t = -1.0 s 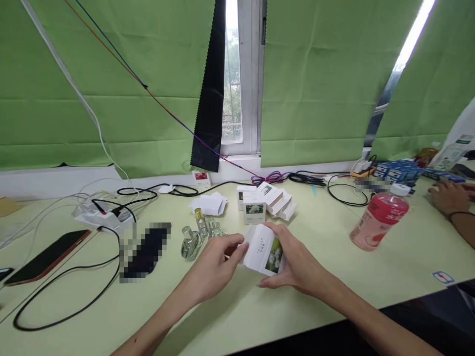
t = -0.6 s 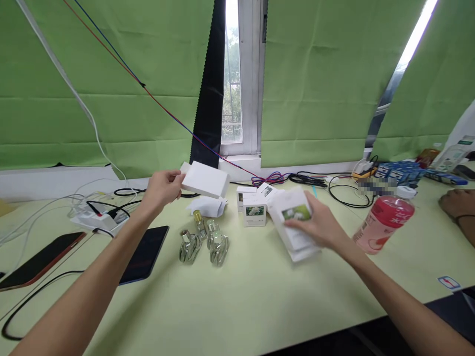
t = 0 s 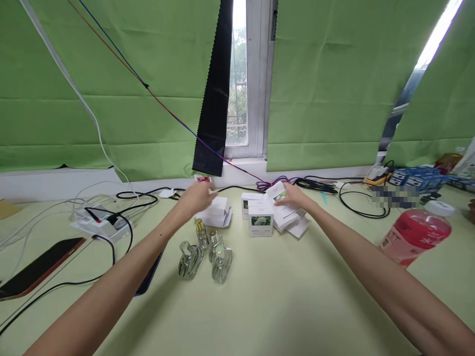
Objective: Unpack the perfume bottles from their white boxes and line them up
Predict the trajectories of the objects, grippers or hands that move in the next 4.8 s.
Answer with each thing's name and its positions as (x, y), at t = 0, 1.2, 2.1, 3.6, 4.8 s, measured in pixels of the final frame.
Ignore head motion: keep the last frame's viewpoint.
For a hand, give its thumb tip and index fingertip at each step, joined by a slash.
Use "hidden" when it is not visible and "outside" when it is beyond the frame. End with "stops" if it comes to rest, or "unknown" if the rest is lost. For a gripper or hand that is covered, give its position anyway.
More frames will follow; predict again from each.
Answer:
white box with light green picture: (282, 201) (284, 212) stops
white box with dark green flower picture: (260, 224) (266, 224) (272, 314) (264, 312) (272, 309)
right hand: (276, 204)/(280, 189) (281, 237)/(279, 231) (289, 308)/(285, 287) (268, 353)/(256, 276) (285, 355)/(264, 277)

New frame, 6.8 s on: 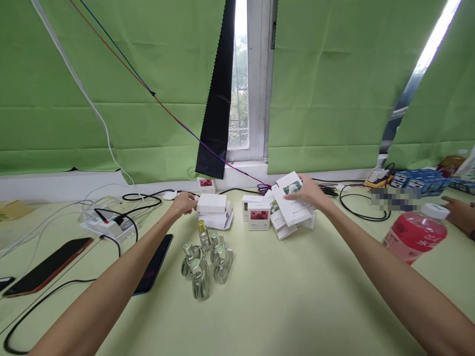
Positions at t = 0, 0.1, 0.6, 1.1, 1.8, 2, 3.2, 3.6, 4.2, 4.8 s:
white box with dark green flower picture: (292, 198) (290, 204) (280, 215) (275, 216) stops
white box with pink flower picture: (259, 219) (259, 219) (259, 218) (260, 228) (270, 297) (264, 301) (259, 308) (262, 310) (268, 309) (272, 310)
white cardboard insert: (212, 204) (232, 209) stops
left hand: (202, 204)/(198, 205) (200, 205)/(197, 205) (256, 210)/(255, 203) (267, 223)/(259, 222) (261, 285)/(238, 312) (255, 295)/(240, 305) (249, 325)/(254, 299) (246, 334)/(248, 320) (244, 324)/(250, 327) (219, 331)/(216, 327)
right hand: (285, 197)/(293, 181) (282, 202)/(288, 186) (274, 212)/(281, 203) (278, 210)/(278, 214) (289, 301)/(297, 294) (294, 303)/(300, 294) outside/(248, 284) outside/(250, 286) outside/(257, 284) outside/(260, 288)

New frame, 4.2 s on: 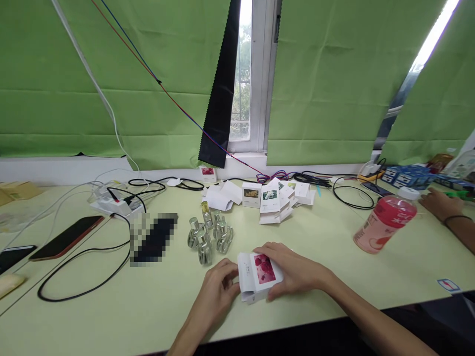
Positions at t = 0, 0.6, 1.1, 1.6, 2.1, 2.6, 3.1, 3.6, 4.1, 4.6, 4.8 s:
white box with pink flower picture: (261, 272) (264, 273) (269, 272) (274, 268) (280, 268) (272, 264) (290, 188) (275, 183) (250, 224) stops
white box with yellow flower picture: (251, 197) (251, 197) (251, 197) (251, 197) (251, 197) (251, 197) (251, 197) (251, 193) (255, 232) (276, 271) (272, 274)
round pink perfume bottle with gold cap: hidden (225, 283) (223, 288) (219, 277) (212, 264) stops
white cardboard insert: hidden (236, 285) (242, 283) (242, 278) (243, 269) (229, 261) (223, 222) (219, 197) stops
left hand: (240, 283)/(245, 285) (220, 284)/(217, 284) (204, 282)/(204, 280) (209, 264)/(208, 261) (213, 254)/(214, 249) (242, 274)/(235, 301) unknown
right hand: (269, 306)/(253, 254) (274, 310)/(255, 257) (277, 306)/(258, 256) (278, 297)/(263, 249) (282, 293)/(270, 249) (269, 295)/(262, 240) (281, 185)/(292, 174) (274, 175)/(277, 170) (271, 220)/(279, 230) (292, 280)/(285, 260) (298, 288)/(285, 262)

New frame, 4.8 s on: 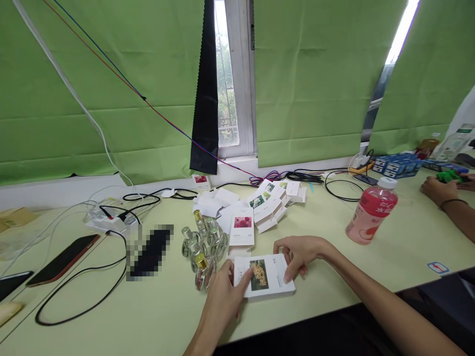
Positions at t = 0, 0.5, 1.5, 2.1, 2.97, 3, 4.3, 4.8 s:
white box with yellow flower picture: (265, 276) (269, 273) (262, 280) (270, 274) (269, 266) (269, 264) (268, 189) (264, 190)
round clear perfume bottle with gold cap: hidden hidden hidden (245, 285) (222, 266) (221, 265) (218, 269) (218, 269)
left hand: (252, 267)/(240, 284) (246, 267)/(242, 285) (257, 299)/(260, 300) (230, 289)/(231, 287) (215, 257)/(219, 260) (218, 256)/(221, 257) (192, 192)/(190, 196) (182, 249)/(174, 225)
right hand: (290, 287)/(279, 262) (292, 269)/(284, 247) (277, 314)/(250, 259) (290, 307)/(267, 262) (276, 294)/(265, 253) (274, 293)/(263, 250) (264, 182)/(271, 175) (216, 279)/(221, 224)

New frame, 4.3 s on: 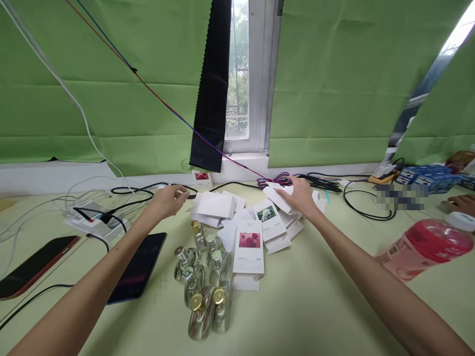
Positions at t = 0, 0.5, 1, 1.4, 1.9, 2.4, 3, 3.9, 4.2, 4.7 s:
round clear perfume bottle with silver cap: (191, 286) (191, 286) (191, 286) (191, 286) (192, 292) (187, 294) (183, 295) (179, 299) (183, 292) (173, 298)
round pink perfume bottle with gold cap: (199, 316) (199, 316) (200, 318) (204, 314) (204, 307) (198, 300) (195, 299) (189, 303) (193, 296) (185, 302)
round clear perfume bottle with gold cap: (220, 310) (220, 310) (221, 310) (227, 308) (224, 300) (229, 278) (230, 270) (230, 265) stops
round clear perfume bottle with silver cap: (184, 265) (184, 265) (184, 265) (184, 265) (184, 265) (184, 265) (184, 265) (184, 265) (184, 265) (173, 277)
round clear perfume bottle with silver cap: (214, 248) (214, 248) (214, 248) (214, 248) (214, 248) (214, 248) (214, 248) (214, 248) (209, 255) (206, 261)
left hand: (191, 196)/(188, 198) (174, 278)/(167, 239) (197, 329)/(172, 277) (206, 328)/(188, 285) (211, 317)/(190, 282) (205, 314)/(189, 287) (201, 312)/(181, 291) (197, 303)/(171, 282) (202, 294)/(171, 261) (194, 304)/(169, 276)
right hand: (278, 189)/(286, 180) (219, 343)/(227, 248) outside/(220, 252) (223, 346)/(227, 252) (213, 335)/(226, 248) (216, 296)/(224, 242) (218, 281)/(228, 236) (212, 280)/(228, 229) (208, 281)/(221, 222) (214, 275)/(210, 236)

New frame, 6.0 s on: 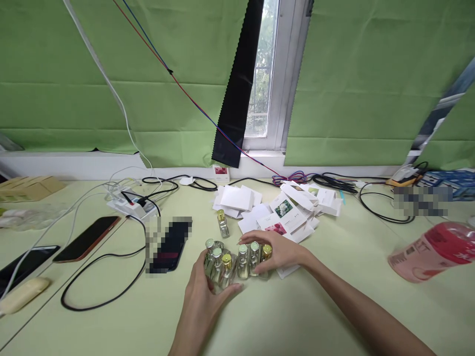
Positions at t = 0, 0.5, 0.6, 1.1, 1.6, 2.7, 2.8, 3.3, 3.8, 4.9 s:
white box with pink flower picture: (278, 232) (278, 232) (278, 232) (278, 232) (278, 232) (278, 232) (278, 232) (289, 235) (291, 228) (252, 198)
round clear perfume bottle with silver cap: (216, 266) (228, 261) (230, 259) stops
round pink perfume bottle with gold cap: (226, 271) (237, 267) (240, 265) stops
round clear perfume bottle with gold cap: (265, 260) (272, 262) (274, 261) stops
round clear perfume bottle with gold cap: (223, 224) (223, 224) (223, 224) (223, 224) (226, 225) (231, 236) stops
round clear perfume bottle with silver cap: (212, 254) (219, 255) stops
round clear perfume bottle with silver cap: (243, 262) (250, 260) (253, 259) stops
round clear perfume bottle with silver cap: (255, 258) (261, 259) (263, 259) stops
left hand: (236, 277)/(207, 249) (246, 276)/(215, 249) (245, 274)/(217, 249) (221, 233)/(218, 232) (232, 226)/(230, 220) (227, 214)/(232, 227) (231, 211)/(234, 224) (244, 197)/(241, 186) (246, 202)/(242, 189) unknown
right hand: (254, 276)/(239, 240) (270, 286)/(258, 229) (272, 284)/(260, 229) (277, 280)/(261, 231) (277, 277)/(260, 229) (290, 260)/(279, 224) (300, 235)/(296, 225) (294, 244)/(302, 242) (298, 229)/(302, 231) (261, 201)/(264, 202)

